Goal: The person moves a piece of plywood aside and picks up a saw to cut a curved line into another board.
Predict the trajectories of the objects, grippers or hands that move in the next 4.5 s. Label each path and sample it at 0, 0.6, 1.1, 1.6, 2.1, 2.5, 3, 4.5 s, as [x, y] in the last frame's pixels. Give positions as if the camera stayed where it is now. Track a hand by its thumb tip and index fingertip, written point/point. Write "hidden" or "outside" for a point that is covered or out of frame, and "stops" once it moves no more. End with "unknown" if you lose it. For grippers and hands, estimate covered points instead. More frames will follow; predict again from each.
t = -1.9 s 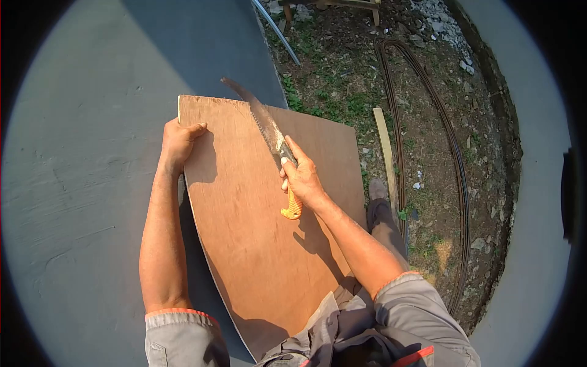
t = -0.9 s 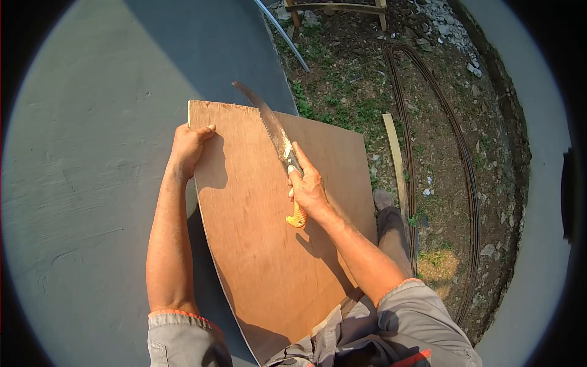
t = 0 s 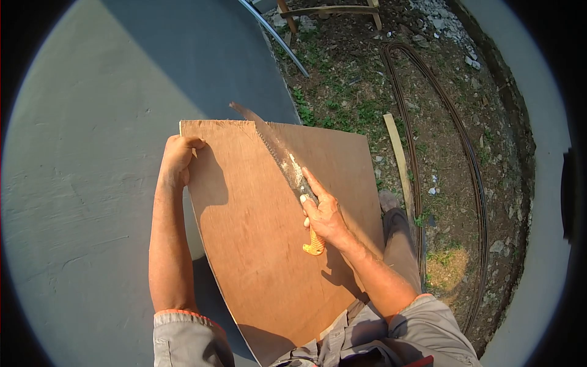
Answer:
large plywood sheet: [278, 229] [280, 232] [280, 232] [283, 228] [284, 228] [281, 223] [275, 220] [289, 248]
curved hand saw with orange handle: [295, 176] [292, 178] [302, 203] [305, 197] [292, 182] [296, 189] [294, 187] [277, 187]
left hand: [203, 136]/[204, 138] [208, 135]/[207, 136] [204, 137]/[205, 137] [207, 135]/[209, 134] [208, 133]/[210, 135] [204, 138]/[207, 139] [199, 141]/[201, 141] [214, 197]/[210, 188]
right hand: [303, 199]/[305, 169] [300, 197]/[304, 166] [315, 242]/[320, 209] [310, 228]/[316, 194] [301, 201]/[306, 167] [308, 223]/[313, 192] [310, 226]/[313, 193] [284, 208]/[288, 180]

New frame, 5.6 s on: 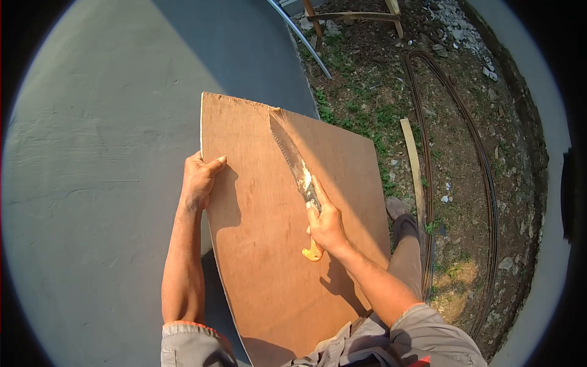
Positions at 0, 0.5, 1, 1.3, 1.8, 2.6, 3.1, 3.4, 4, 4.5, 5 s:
large plywood sheet: [293, 218] [291, 222] [292, 220] [292, 222] [292, 220] [295, 228] [290, 233] [294, 235] [297, 238] stops
curved hand saw with orange handle: [304, 179] [292, 165] [310, 199] [292, 174] [320, 220] [304, 199] [317, 225] [296, 195] [314, 228] [299, 199] [301, 214]
left hand: [226, 157]/[225, 152] [227, 159]/[225, 153] [223, 158]/[222, 154] [226, 155]/[223, 151] [223, 156]/[222, 151] [220, 166]/[219, 163] [230, 204]/[224, 194] stops
right hand: [310, 208]/[316, 178] [301, 198]/[307, 169] [320, 236]/[329, 207] [303, 203]/[307, 174] [330, 263]/[338, 233] [310, 225]/[316, 198] [325, 266]/[333, 237] [302, 215]/[308, 185] [322, 257]/[329, 226] [303, 216]/[308, 187] [308, 236]/[314, 206]

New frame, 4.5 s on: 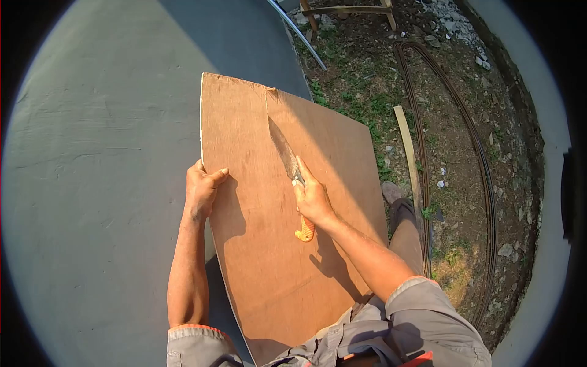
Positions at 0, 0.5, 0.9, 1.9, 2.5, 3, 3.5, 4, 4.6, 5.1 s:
large plywood sheet: [291, 208] [288, 208] [289, 208] [291, 207] [291, 210] [288, 209] [291, 210] [293, 213] [304, 222] [302, 256]
curved hand saw with orange handle: [292, 169] [294, 183] [288, 174] [309, 205] [295, 192] [312, 218] [319, 225] [303, 206] [327, 236] [342, 228]
left hand: [225, 169]/[220, 160] [225, 169]/[221, 161] [227, 168]/[222, 160] [226, 168]/[221, 159] [226, 169]/[221, 160] [225, 167]/[221, 161] [227, 168]/[223, 160] [227, 166]/[222, 158] [221, 168]/[221, 167] [241, 228]/[228, 221]
right hand: [295, 185]/[300, 158] [301, 205]/[306, 176] [296, 198]/[301, 169] [318, 232]/[322, 201] [299, 210]/[304, 182] [320, 250]/[325, 221] [331, 258]/[333, 228] [309, 223]/[312, 194] [336, 265]/[341, 233] [349, 248]/[353, 219]

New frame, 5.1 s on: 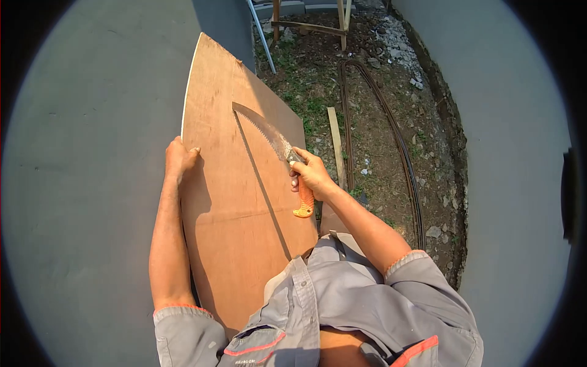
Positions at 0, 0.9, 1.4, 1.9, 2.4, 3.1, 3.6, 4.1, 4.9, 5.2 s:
large plywood sheet: [246, 183] [248, 169] [248, 147] [249, 153] [249, 158] [254, 152] [252, 157] [252, 161] [250, 161] [252, 150]
curved hand saw with orange handle: [284, 151] [283, 148] [250, 130] [252, 133] [264, 158] [254, 137] [258, 155] [274, 173] [284, 170] [282, 166]
left hand: [197, 149]/[186, 144] [203, 135]/[200, 137] [200, 139]/[200, 137] [203, 136]/[201, 134] [200, 137]/[199, 133] [209, 132]/[207, 129] [206, 135]/[204, 131] [204, 134]/[203, 130] [209, 135]/[208, 133] [205, 137]/[204, 135]
right hand: [291, 164]/[293, 149] [295, 170]/[296, 149] [253, 142]/[259, 122] [256, 149]/[263, 132] [268, 183]/[276, 160] [255, 151]/[264, 132] [260, 174]/[268, 151] [281, 196]/[289, 174] [291, 194]/[293, 177] [292, 192]/[292, 182]

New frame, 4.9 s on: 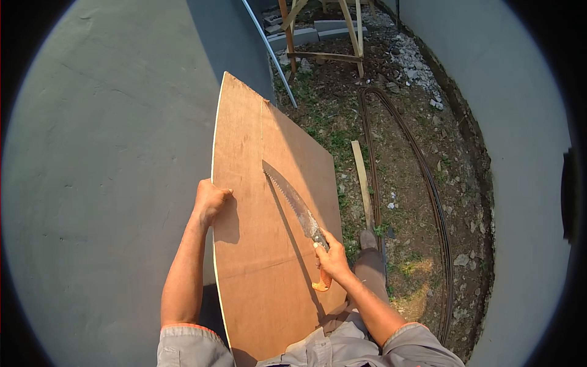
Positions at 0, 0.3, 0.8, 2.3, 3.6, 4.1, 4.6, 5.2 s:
large plywood sheet: [273, 216] [275, 204] [266, 189] [252, 229] [277, 217] stops
curved hand saw with orange handle: [307, 222] [306, 218] [306, 220] [310, 216] [299, 227] [283, 204] [283, 215] [299, 237]
right hand: [315, 246]/[317, 229] [316, 245]/[316, 233] [319, 250]/[321, 245] [319, 244]/[319, 242] [306, 250]/[310, 227] [287, 222]/[292, 201] [287, 233]/[291, 209] [306, 263]/[313, 238]

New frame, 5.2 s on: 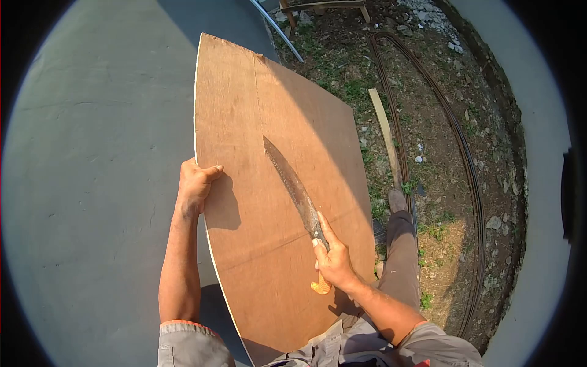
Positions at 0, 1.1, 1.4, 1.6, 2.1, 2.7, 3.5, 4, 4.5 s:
large plywood sheet: [280, 191] [303, 195] [318, 287] stops
curved hand saw with orange handle: [306, 211] [473, 294] [471, 279] [476, 267] [479, 270] [505, 259] [497, 248] [506, 224] [514, 245]
left hand: [221, 167]/[221, 159] [219, 226]/[214, 221] outside unknown
right hand: [317, 241]/[323, 211] [474, 306]/[474, 308] [468, 289]/[473, 285] [472, 281]/[478, 276] [482, 284]/[487, 279] [502, 273]/[505, 277] [501, 263]/[506, 259] [510, 236]/[515, 235] [512, 254]/[516, 254]

